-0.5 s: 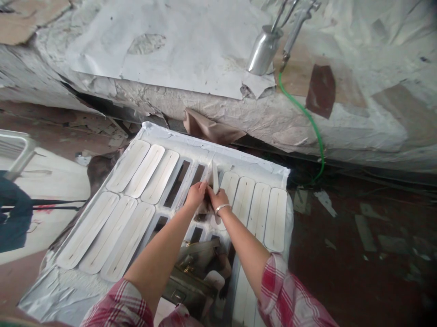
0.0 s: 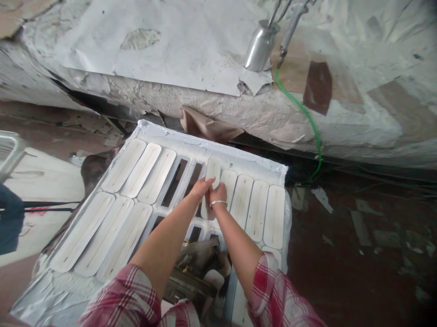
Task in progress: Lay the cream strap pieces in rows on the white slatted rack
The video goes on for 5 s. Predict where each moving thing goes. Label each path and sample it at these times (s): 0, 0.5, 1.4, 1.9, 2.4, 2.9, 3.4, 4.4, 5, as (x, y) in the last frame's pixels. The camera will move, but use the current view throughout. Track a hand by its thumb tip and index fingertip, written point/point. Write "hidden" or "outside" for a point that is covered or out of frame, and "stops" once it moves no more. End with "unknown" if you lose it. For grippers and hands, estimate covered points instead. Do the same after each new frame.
cream strap piece: (198, 254) (198, 254) (198, 254) (188, 259) (182, 252) (193, 223) (192, 193) (190, 187) (189, 185)
left hand: (215, 178)/(215, 179) (202, 188)/(198, 191) (206, 198)/(205, 185) (191, 239)/(189, 222) (179, 255)/(173, 259) (183, 197)/(187, 203) (185, 190)/(181, 194) (188, 187)/(183, 192) (187, 186)/(182, 191)
right hand: (210, 184)/(218, 184) (213, 194)/(213, 195) (215, 192)/(215, 192) (204, 261)/(203, 254) (194, 248)/(190, 235) unknown

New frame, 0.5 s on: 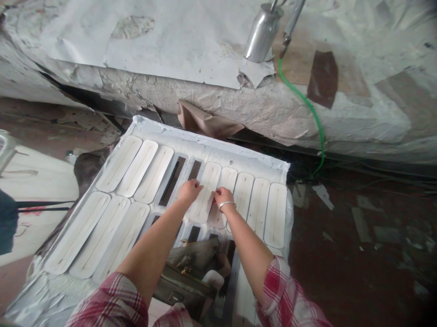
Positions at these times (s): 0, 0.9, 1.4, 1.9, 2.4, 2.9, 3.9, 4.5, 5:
cream strap piece: (197, 253) (197, 253) (187, 260) (179, 255) (191, 224) (190, 192) (188, 186) stops
left hand: (201, 187)/(196, 190) (205, 197)/(204, 183) (189, 239)/(188, 222) (176, 257)/(171, 261) (180, 196)/(185, 203) (184, 189)/(179, 193) (186, 185)/(181, 191) (185, 185)/(180, 189) (183, 195)/(183, 193)
right hand: (212, 192)/(212, 193) (214, 190)/(214, 190) (202, 262)/(202, 254) (192, 249)/(188, 236) unknown

